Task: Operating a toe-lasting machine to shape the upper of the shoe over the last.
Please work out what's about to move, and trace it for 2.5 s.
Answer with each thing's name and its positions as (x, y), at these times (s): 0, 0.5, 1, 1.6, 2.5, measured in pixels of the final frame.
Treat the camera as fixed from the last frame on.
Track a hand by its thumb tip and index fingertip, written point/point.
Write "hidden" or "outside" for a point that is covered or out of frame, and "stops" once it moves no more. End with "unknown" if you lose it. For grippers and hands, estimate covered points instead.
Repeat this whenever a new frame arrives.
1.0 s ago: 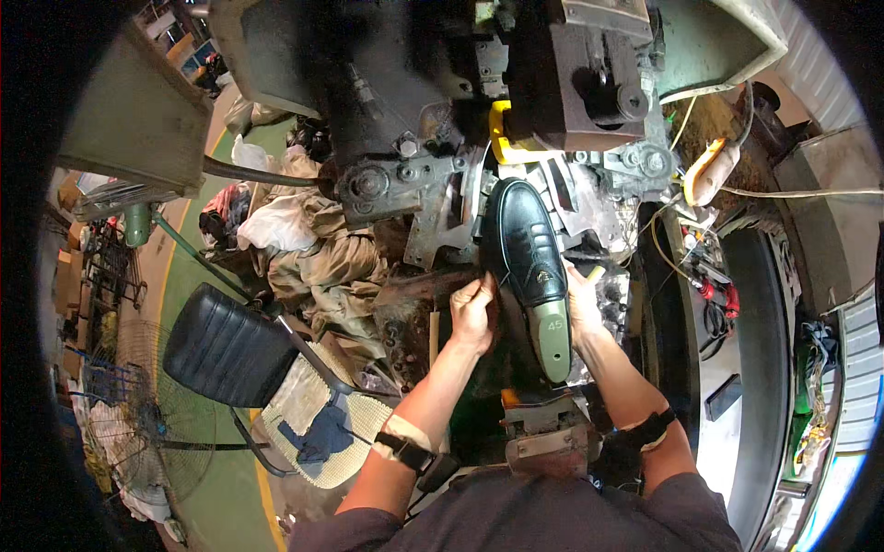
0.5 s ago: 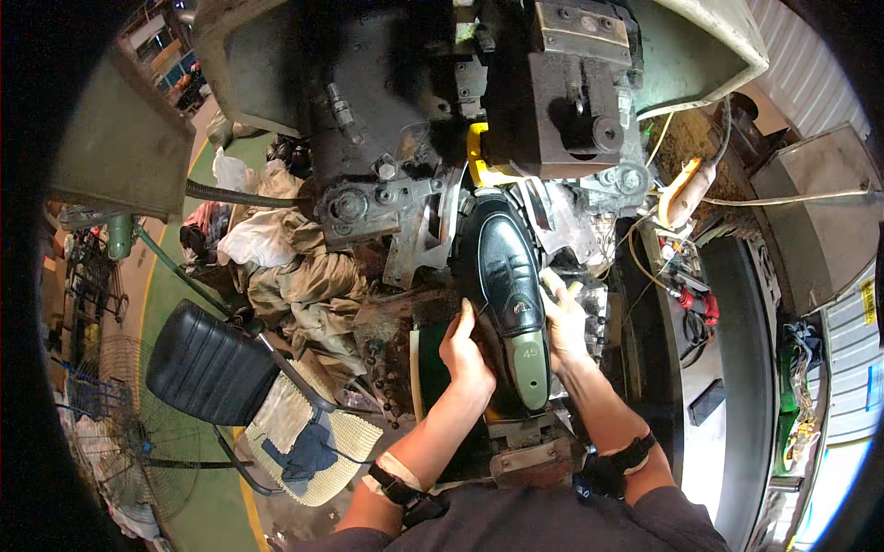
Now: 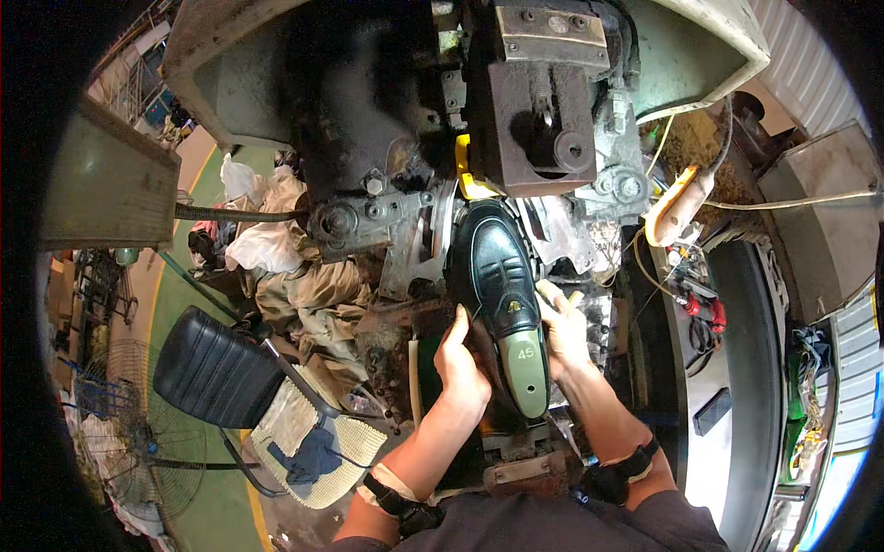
right hand: (532, 296)/(535, 282) (534, 289)/(545, 275) (538, 297)/(506, 308) (541, 304)/(515, 301) (535, 300)/(537, 281)

